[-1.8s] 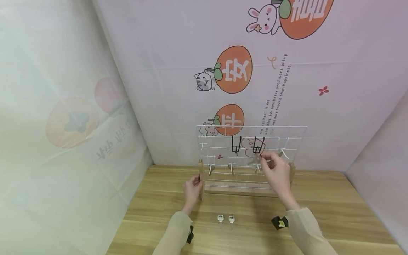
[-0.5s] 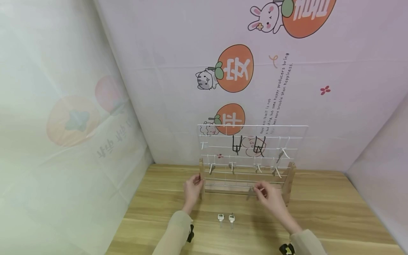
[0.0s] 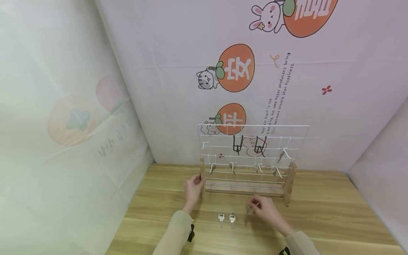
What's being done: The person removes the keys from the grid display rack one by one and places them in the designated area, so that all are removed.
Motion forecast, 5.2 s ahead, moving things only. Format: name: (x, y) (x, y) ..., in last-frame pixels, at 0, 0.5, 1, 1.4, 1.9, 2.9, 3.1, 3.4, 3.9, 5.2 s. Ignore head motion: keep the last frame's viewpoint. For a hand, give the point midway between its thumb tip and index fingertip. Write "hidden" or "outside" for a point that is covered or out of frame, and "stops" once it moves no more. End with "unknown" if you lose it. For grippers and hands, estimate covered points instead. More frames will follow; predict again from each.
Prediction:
silver key: (248, 210) (245, 219) (242, 220) stops
right hand: (253, 205) (248, 213) (246, 215) (245, 213) (244, 213) (244, 214) (244, 213) (245, 214) (245, 215) (260, 203)

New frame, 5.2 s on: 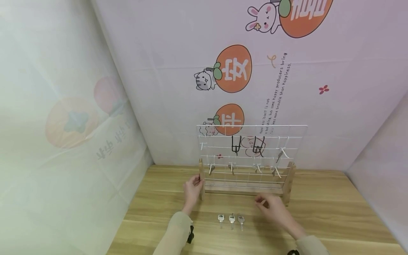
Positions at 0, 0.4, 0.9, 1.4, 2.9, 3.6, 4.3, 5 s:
silver key: (280, 156) (280, 156) (280, 156) (280, 156) (282, 160) (280, 160) (283, 165) (277, 180)
right hand: (259, 203) (272, 188) (289, 166) (289, 154) (291, 157) (291, 157) (294, 160) (285, 177)

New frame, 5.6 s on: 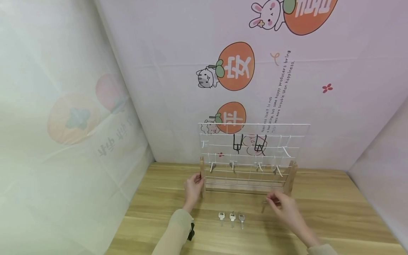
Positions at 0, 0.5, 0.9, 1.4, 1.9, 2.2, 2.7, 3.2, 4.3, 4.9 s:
silver key: (265, 203) (259, 215) (256, 220) (253, 219) stops
right hand: (271, 200) (265, 209) (262, 212) (257, 213) (255, 213) (255, 213) (255, 212) (254, 213) (254, 213) (254, 210)

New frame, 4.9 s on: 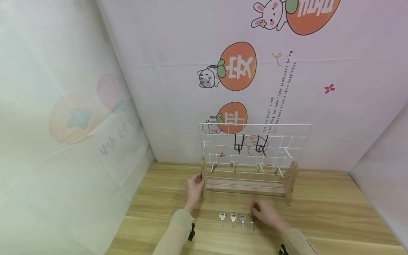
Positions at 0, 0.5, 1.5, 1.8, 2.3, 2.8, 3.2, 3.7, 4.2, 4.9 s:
right hand: (255, 210) (249, 198) (230, 183) (226, 179) (222, 173) (221, 171) (220, 170) (220, 170) (219, 168) (216, 170)

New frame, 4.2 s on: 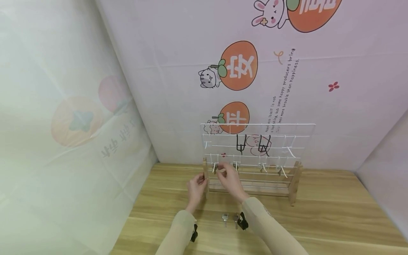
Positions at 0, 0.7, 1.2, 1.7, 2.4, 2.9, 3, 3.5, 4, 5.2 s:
silver key: (217, 169) (216, 172) (214, 174) (213, 176) (212, 179) (217, 184) (219, 187) (232, 201) (250, 208) (265, 221)
right hand: (221, 169) (219, 170) (219, 172) (219, 173) (219, 175) (223, 182) (225, 184) (237, 197) (255, 205) (268, 217)

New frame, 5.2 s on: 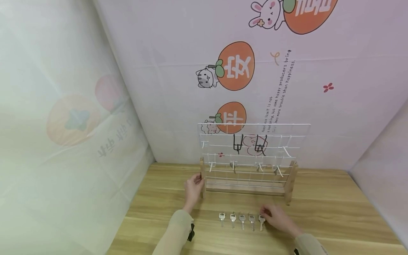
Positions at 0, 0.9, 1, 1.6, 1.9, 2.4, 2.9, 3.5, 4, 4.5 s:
right hand: (264, 216) (264, 217) (263, 217) (264, 217) (263, 217) (259, 204) (249, 187) (241, 171) (239, 167) (239, 167)

